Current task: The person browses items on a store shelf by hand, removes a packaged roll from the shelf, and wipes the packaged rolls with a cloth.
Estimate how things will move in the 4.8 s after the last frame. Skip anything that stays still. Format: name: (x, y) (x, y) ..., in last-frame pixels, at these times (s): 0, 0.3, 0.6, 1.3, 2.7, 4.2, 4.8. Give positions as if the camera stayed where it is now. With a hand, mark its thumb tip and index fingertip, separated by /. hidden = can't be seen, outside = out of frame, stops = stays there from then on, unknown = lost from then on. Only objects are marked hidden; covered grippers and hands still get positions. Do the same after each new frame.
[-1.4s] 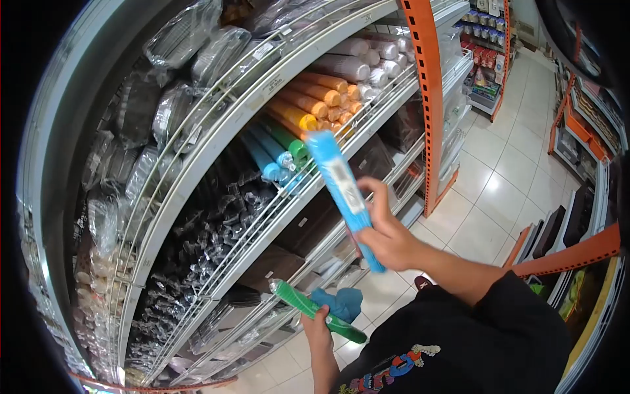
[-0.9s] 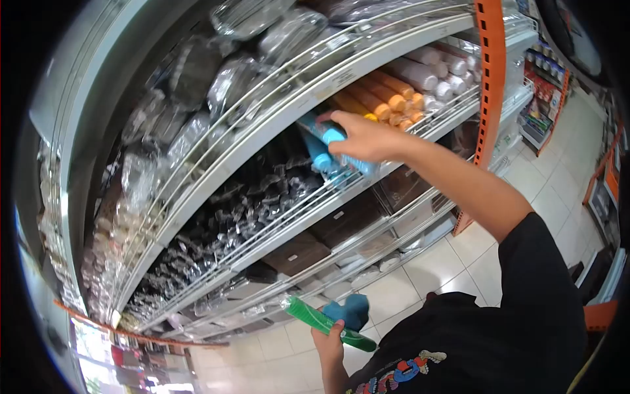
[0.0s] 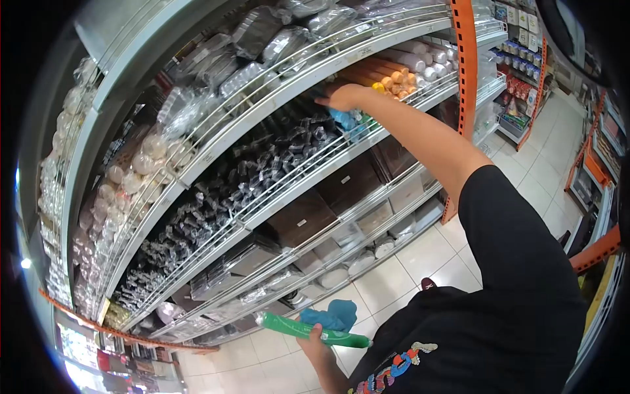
green packaged roll: (313, 332) (304, 341) (294, 334) (379, 221) (460, 143) (367, 279) (473, 214)
teal cleaning cloth: (332, 316) (324, 328) (312, 322) (341, 264) (474, 172) (364, 314) (408, 263)
left hand: (315, 325)/(310, 316) (309, 336)/(300, 324) (277, 326)/(288, 316) (302, 268)/(322, 242) (489, 172)/(466, 162) (377, 319)/(372, 292) (406, 247)/(405, 248)
right hand: (315, 106)/(329, 99) (331, 113)/(340, 111) (340, 296)/(339, 281) (401, 265)/(399, 222) (487, 176)/(483, 157) (341, 268)/(344, 262) (464, 186)/(458, 190)

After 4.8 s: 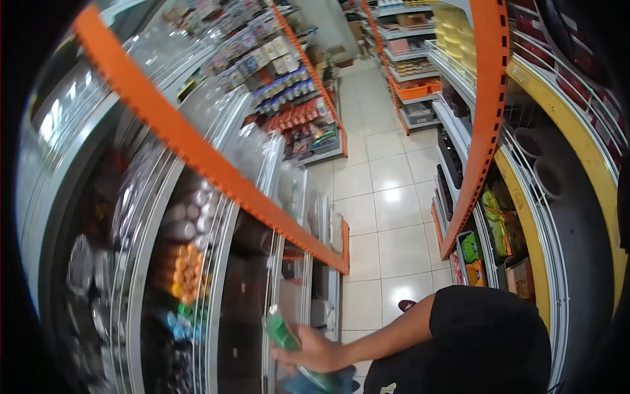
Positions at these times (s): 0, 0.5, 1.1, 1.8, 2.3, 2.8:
green packaged roll: (303, 357) (280, 268) (254, 270) (158, 317) (163, 297) (164, 306)
teal cleaning cloth: (323, 382) (288, 310) (313, 320) outside outside outside
left hand: (307, 381)/(312, 372) (288, 295)/(296, 296) (306, 311)/(302, 303) outside outside outside
right hand: (272, 353)/(276, 350) (289, 282)/(278, 260) (279, 281)/(251, 254) (176, 323)/(156, 311) (165, 301)/(161, 290) (164, 309)/(161, 298)

